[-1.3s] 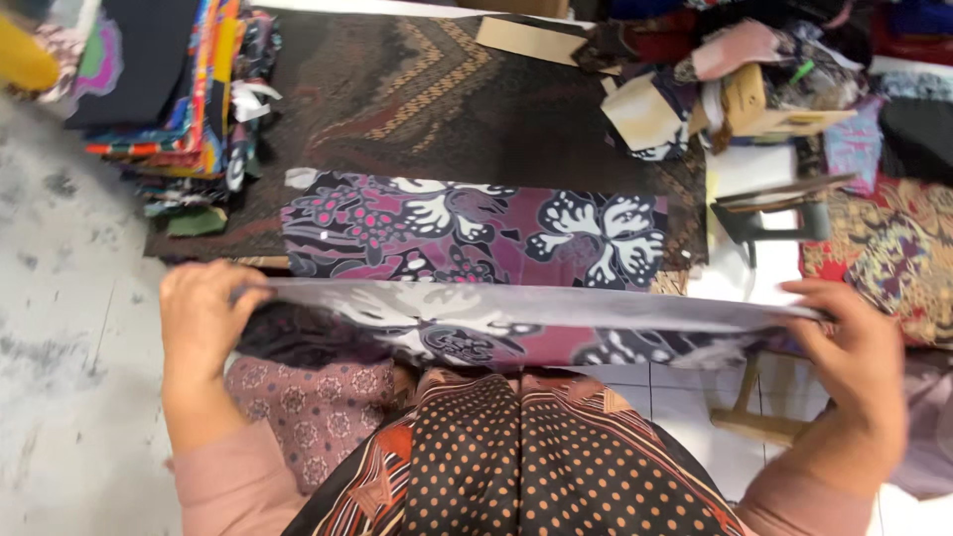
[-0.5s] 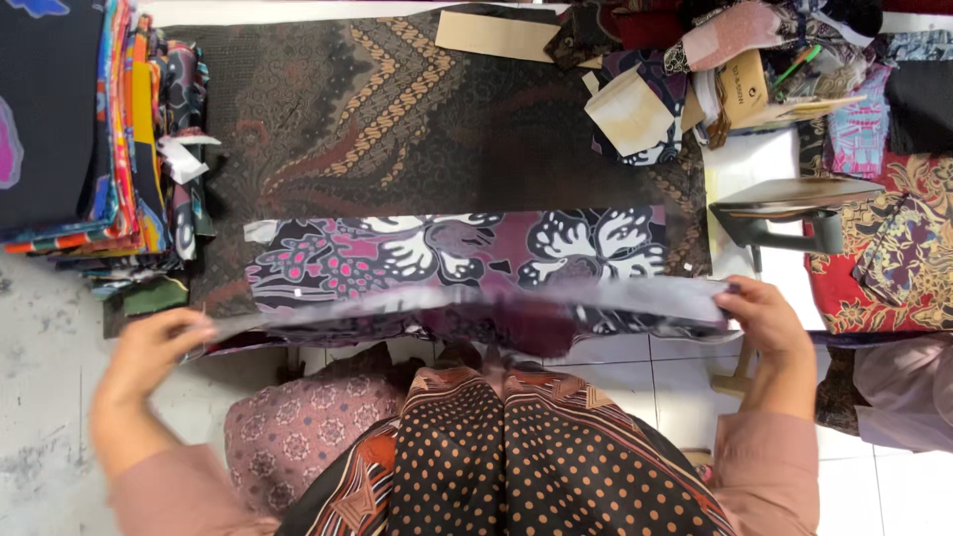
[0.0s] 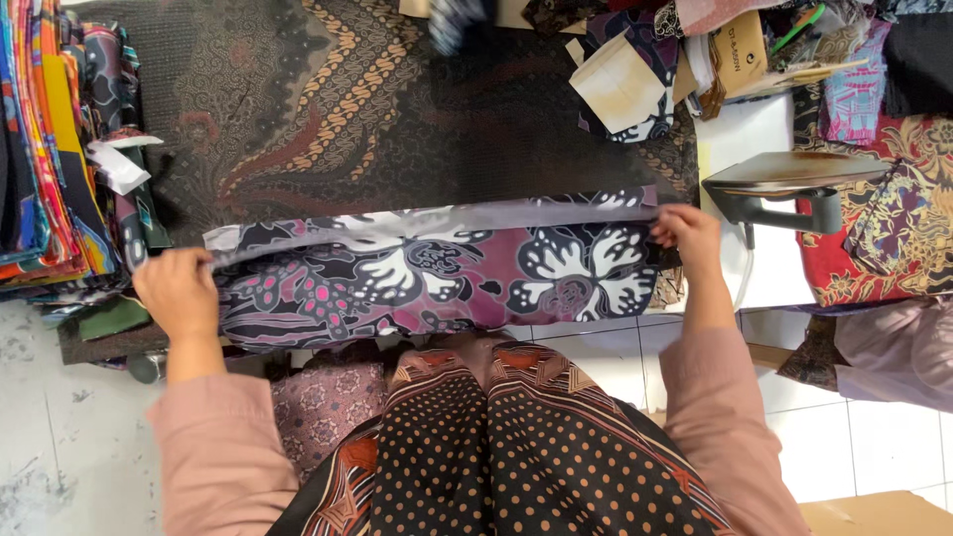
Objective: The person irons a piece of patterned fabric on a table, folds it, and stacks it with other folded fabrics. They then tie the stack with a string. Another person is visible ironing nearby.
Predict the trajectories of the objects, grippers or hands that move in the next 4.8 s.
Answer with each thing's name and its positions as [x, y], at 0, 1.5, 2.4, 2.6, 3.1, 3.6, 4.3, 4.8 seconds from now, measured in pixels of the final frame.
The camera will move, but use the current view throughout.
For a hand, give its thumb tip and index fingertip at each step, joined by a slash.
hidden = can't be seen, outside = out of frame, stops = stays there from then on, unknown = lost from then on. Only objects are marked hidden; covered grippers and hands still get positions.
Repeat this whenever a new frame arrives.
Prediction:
purple floral fabric panel: [439, 280] [428, 300] [466, 288] [466, 288] [466, 288] [466, 288] [508, 299] [476, 290]
black cloth piece with blue-white patterned trim: hidden [546, 102] [744, 95] outside outside outside hidden hidden
left hand: [204, 266]/[205, 268] [253, 266]/[218, 256] [387, 265]/[368, 247] [432, 268]/[416, 250] [443, 320]/[427, 301] [443, 326]/[428, 306] [424, 280]/[416, 246] [311, 257]/[295, 248]
right hand: [665, 218]/[660, 212] [604, 134]/[618, 137] [797, 144]/[812, 98] outside outside outside [698, 253]/[712, 259] [552, 286]/[558, 252]

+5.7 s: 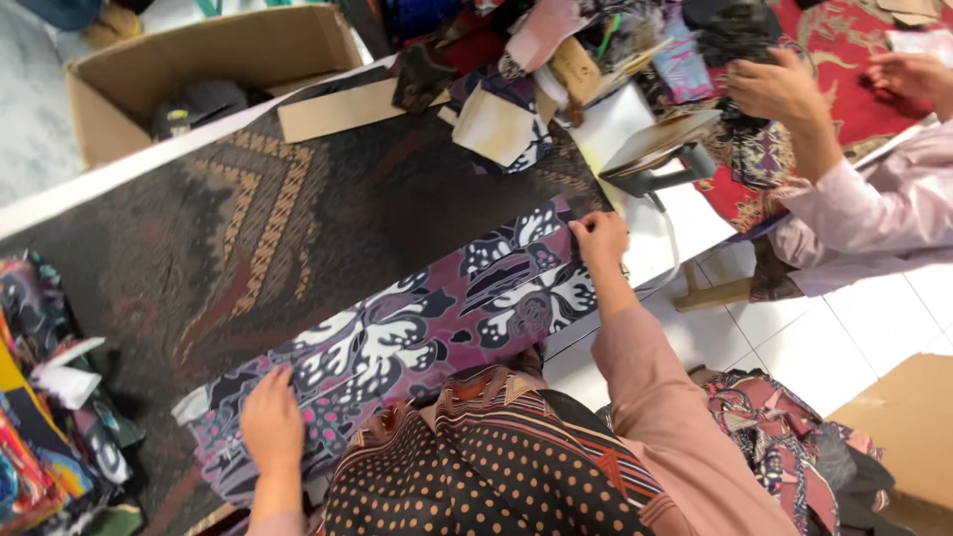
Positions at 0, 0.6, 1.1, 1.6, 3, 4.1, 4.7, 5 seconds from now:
left hand: [294, 390]/[285, 373] [238, 421]/[225, 429] [234, 418]/[222, 432] [232, 418]/[219, 435] [399, 387]/[387, 355] [234, 413]/[219, 419] [496, 337]/[485, 299] [495, 326]/[482, 294]
right hand: [573, 224]/[584, 226] [569, 225]/[575, 212] [576, 224]/[576, 218] [576, 222]/[577, 217] [537, 274]/[553, 244] [547, 262]/[562, 232] [549, 263]/[564, 228] [607, 248]/[636, 222]

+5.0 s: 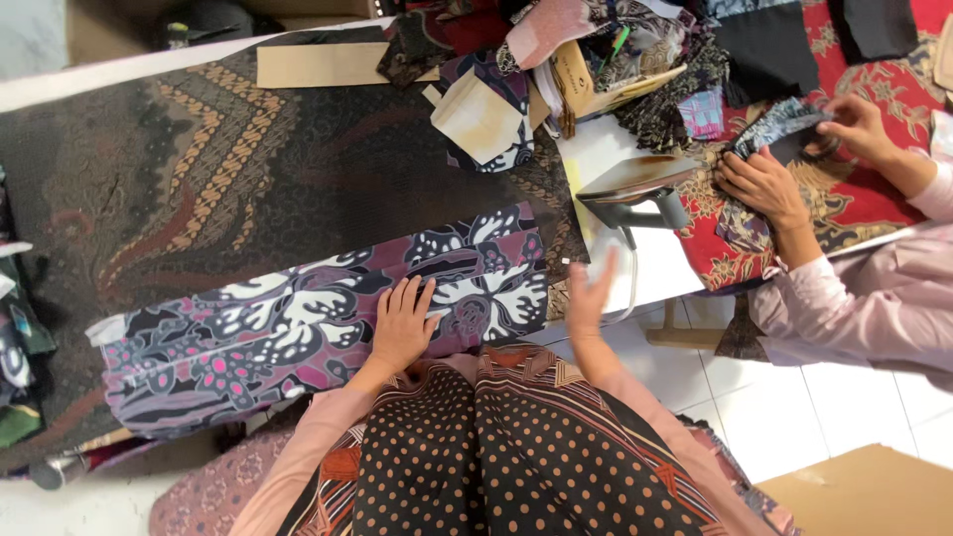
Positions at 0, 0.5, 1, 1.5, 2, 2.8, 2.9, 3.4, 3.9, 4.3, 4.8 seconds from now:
purple floral fabric panel: [328, 335] [328, 335] [328, 335] [328, 335] [328, 335] [328, 335] [328, 335] [328, 335] [328, 335] [344, 335] [367, 334]
clothes iron: [640, 191] [556, 246] [509, 240] [450, 287] [327, 316] [139, 344] [142, 338] [437, 273] [668, 179] [665, 189] [665, 189]
left hand: [437, 315]/[431, 280] [444, 313]/[434, 279] [432, 326]/[426, 287] [376, 343]/[367, 302] [266, 373]/[257, 329] [156, 373]/[112, 343] [156, 374]/[110, 345] [197, 396]/[164, 376] [398, 292]/[391, 266] [392, 278]/[382, 262] [207, 360]/[207, 359]
right hand: [572, 264]/[609, 245] [543, 259]/[559, 241] [490, 252]/[505, 227] [428, 297]/[452, 275] [320, 330]/[342, 303] [166, 353]/[175, 323] [162, 354]/[171, 324] [466, 263]/[468, 237] [682, 185]/[704, 176] [515, 267]/[518, 246] [552, 292]/[549, 284]

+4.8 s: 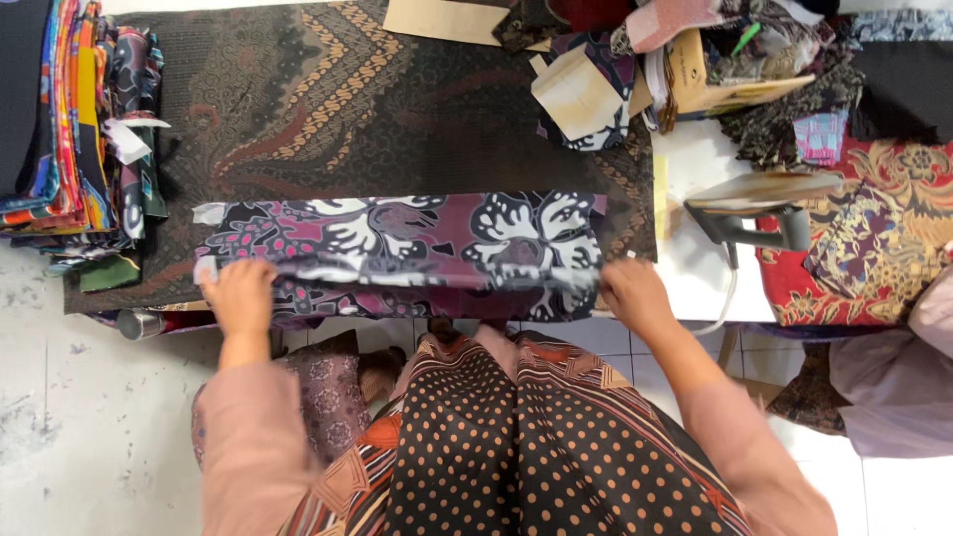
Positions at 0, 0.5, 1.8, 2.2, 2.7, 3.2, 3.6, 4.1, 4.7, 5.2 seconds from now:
purple floral fabric panel: [417, 286] [483, 313] [426, 266] [411, 259] stops
clothes iron: [759, 208] [759, 208] [759, 208] [759, 208] [612, 203] [548, 198] [633, 207] [496, 192] [327, 192] [279, 183]
left hand: [272, 272]/[272, 271] [312, 330]/[304, 297] [287, 231]/[258, 200] [281, 222]/[246, 201] [299, 217]/[265, 193] [299, 222]/[266, 198] [297, 226]/[265, 203] [279, 229]/[258, 197] [271, 232]/[232, 204] [272, 235]/[219, 207]
right hand: [609, 290]/[608, 281] [681, 311]/[681, 302] [589, 242]/[616, 206] [718, 228]/[760, 234] [586, 193]/[606, 185] [514, 204]/[531, 183] [607, 193]/[634, 188] [465, 202]/[488, 184] [312, 215]/[324, 189] [268, 208]/[275, 184]

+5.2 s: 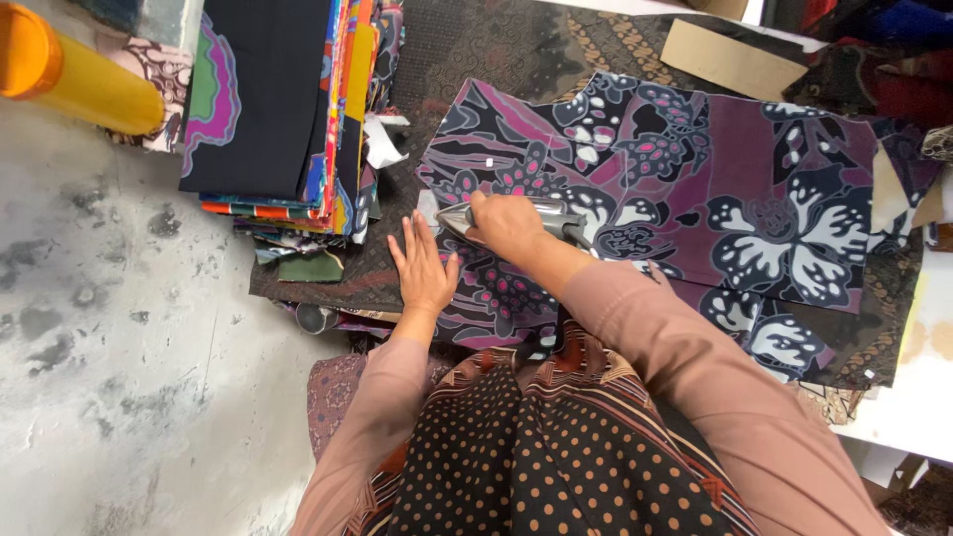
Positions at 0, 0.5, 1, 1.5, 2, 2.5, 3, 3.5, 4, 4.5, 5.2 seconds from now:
purple floral fabric panel: [551, 298] [551, 298] [551, 298] [583, 318] [541, 324] [581, 325] [619, 359] [924, 366] outside outside [812, 368]
purple floral fabric panel: [655, 179] [655, 179] [655, 179] [655, 179] [668, 193] [662, 186] [710, 270] [690, 285] outside outside [814, 355]
clothes iron: [506, 223] [753, 309] outside outside stops
left hand: [454, 255]/[416, 218] [456, 256]/[434, 222] outside outside [822, 337]/[845, 311] [820, 315]/[828, 310] [883, 424]/[929, 426] [799, 402]/[815, 373] outside/[952, 417] [695, 317]/[694, 309] [528, 256]/[539, 231]
right hand: [468, 234]/[483, 211] [715, 290]/[740, 277] outside [835, 346]/[855, 341] [759, 452]/[759, 439] [860, 395]/[871, 390] outside unknown

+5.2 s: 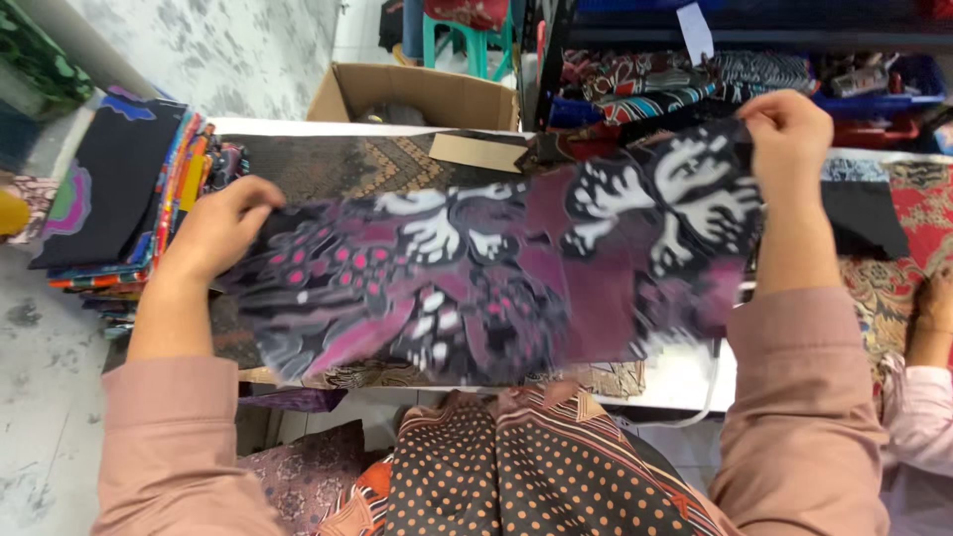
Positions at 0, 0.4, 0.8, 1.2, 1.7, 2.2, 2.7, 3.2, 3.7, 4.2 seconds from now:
purple floral fabric panel: [506, 275] [478, 163] [536, 351] [590, 278] [353, 209] [311, 272] stops
purple floral fabric panel: [506, 268] [479, 163] [537, 351] [591, 278] [353, 209] [311, 272] stops
beige square card template: [597, 200] [597, 200] [597, 200] [597, 200] [597, 200] [605, 215] [687, 319] [742, 481] [641, 298] [512, 318]
small purple floral fabric piece: [623, 202] [623, 202] [623, 202] [623, 202] [623, 202] [623, 202] [623, 202] [622, 189] [535, 307] [522, 305]
left hand: [273, 209]/[283, 199] [483, 227]/[501, 201] [532, 283]/[523, 273] [417, 360]/[401, 338] [283, 292]/[260, 284] [257, 310]/[213, 297] [556, 294]/[568, 274] [597, 195]/[604, 188] [501, 343]/[512, 328] [429, 295]/[429, 281]
right hand: [750, 121]/[746, 108] [554, 203]/[552, 177] [550, 277]/[549, 260] [683, 196]/[679, 197] [384, 143]/[358, 101] [599, 244]/[606, 216] [702, 349]/[727, 345] [780, 509]/[785, 505] [656, 340]/[657, 321] [572, 237]/[580, 218]

